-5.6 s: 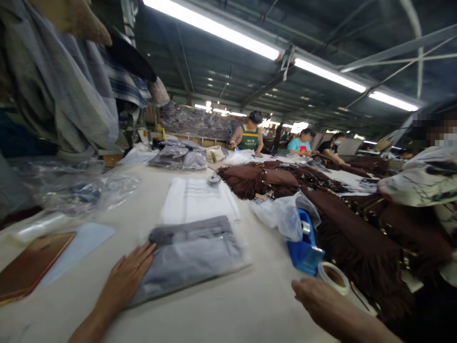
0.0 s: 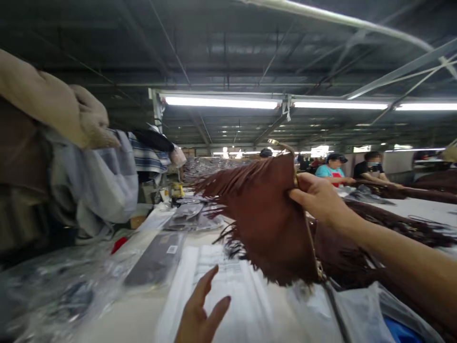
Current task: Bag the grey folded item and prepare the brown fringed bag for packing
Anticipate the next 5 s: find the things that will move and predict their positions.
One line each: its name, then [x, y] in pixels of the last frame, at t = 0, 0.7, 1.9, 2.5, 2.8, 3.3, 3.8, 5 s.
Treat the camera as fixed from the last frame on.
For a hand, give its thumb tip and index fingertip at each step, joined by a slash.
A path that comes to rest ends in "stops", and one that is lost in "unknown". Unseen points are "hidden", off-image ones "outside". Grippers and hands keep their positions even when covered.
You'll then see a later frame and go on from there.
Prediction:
brown fringed bag: [264, 219] outside hidden outside outside outside outside outside
right hand: [288, 194]/[285, 188] outside outside outside unknown

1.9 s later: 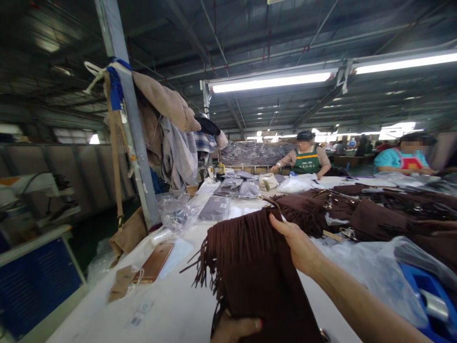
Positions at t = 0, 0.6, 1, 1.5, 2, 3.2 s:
brown fringed bag: [256, 276] [262, 279] [257, 275] [269, 272] [263, 276] [253, 243]
left hand: [259, 326]/[261, 300] [249, 317]/[252, 286] [250, 309]/[252, 278] [253, 309]/[243, 279] unknown
right hand: [267, 216]/[260, 221] [270, 234]/[269, 233] [275, 273]/[260, 260] [278, 253]/[273, 249] [281, 283]/[272, 275] [300, 247]/[294, 250]

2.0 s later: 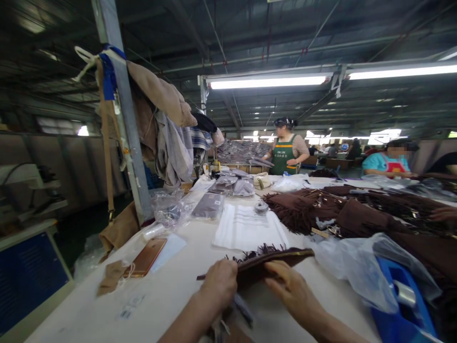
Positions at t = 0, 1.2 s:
brown fringed bag: [253, 269] [245, 238]
right hand: [270, 275]/[262, 268] [290, 241]/[283, 244]

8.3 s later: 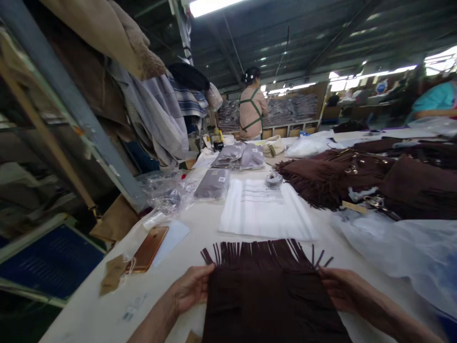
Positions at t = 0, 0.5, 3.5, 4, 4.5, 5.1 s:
brown fringed bag: [268, 300] [262, 259] [266, 321] stops
left hand: [217, 265]/[221, 274] [243, 248]/[254, 256] unknown
right hand: [314, 270]/[308, 279] [286, 246]/[274, 258] unknown

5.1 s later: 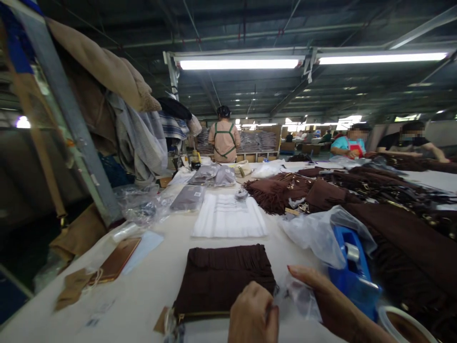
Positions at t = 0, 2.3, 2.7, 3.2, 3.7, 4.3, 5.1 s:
small clear plastic pouch: [294, 300] [246, 290] [230, 302] [235, 281] [230, 264] stops
left hand: [269, 311]/[271, 311] [235, 293]/[236, 291] [212, 304]/[216, 300] [224, 267]/[217, 262] [208, 255]/[211, 249] [208, 259]/[213, 259] [159, 342]/[167, 316]
right hand: [288, 269]/[287, 283] [309, 233]/[302, 230] [238, 292]/[237, 293] [240, 254]/[240, 263] [244, 256]/[246, 261] [225, 265]/[219, 258] [223, 270]/[221, 260]

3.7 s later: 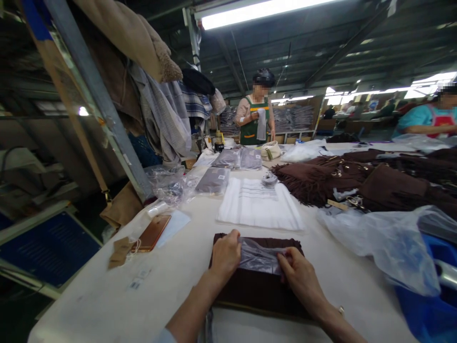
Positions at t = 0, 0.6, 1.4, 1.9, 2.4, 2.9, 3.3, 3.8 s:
left hand: [236, 244]/[239, 238] [236, 248]/[241, 249] [190, 319]/[197, 296] [166, 298]/[170, 288] [183, 322]/[190, 292] [240, 266]/[246, 267] [236, 224]/[241, 224] [246, 224]/[246, 212]
right hand: [278, 253]/[280, 258] [256, 259]/[248, 250] [253, 263]/[249, 251] [254, 263]/[249, 251] [255, 262]/[250, 251] [274, 258]/[272, 242] [271, 228]/[265, 223] [265, 218]/[259, 215]

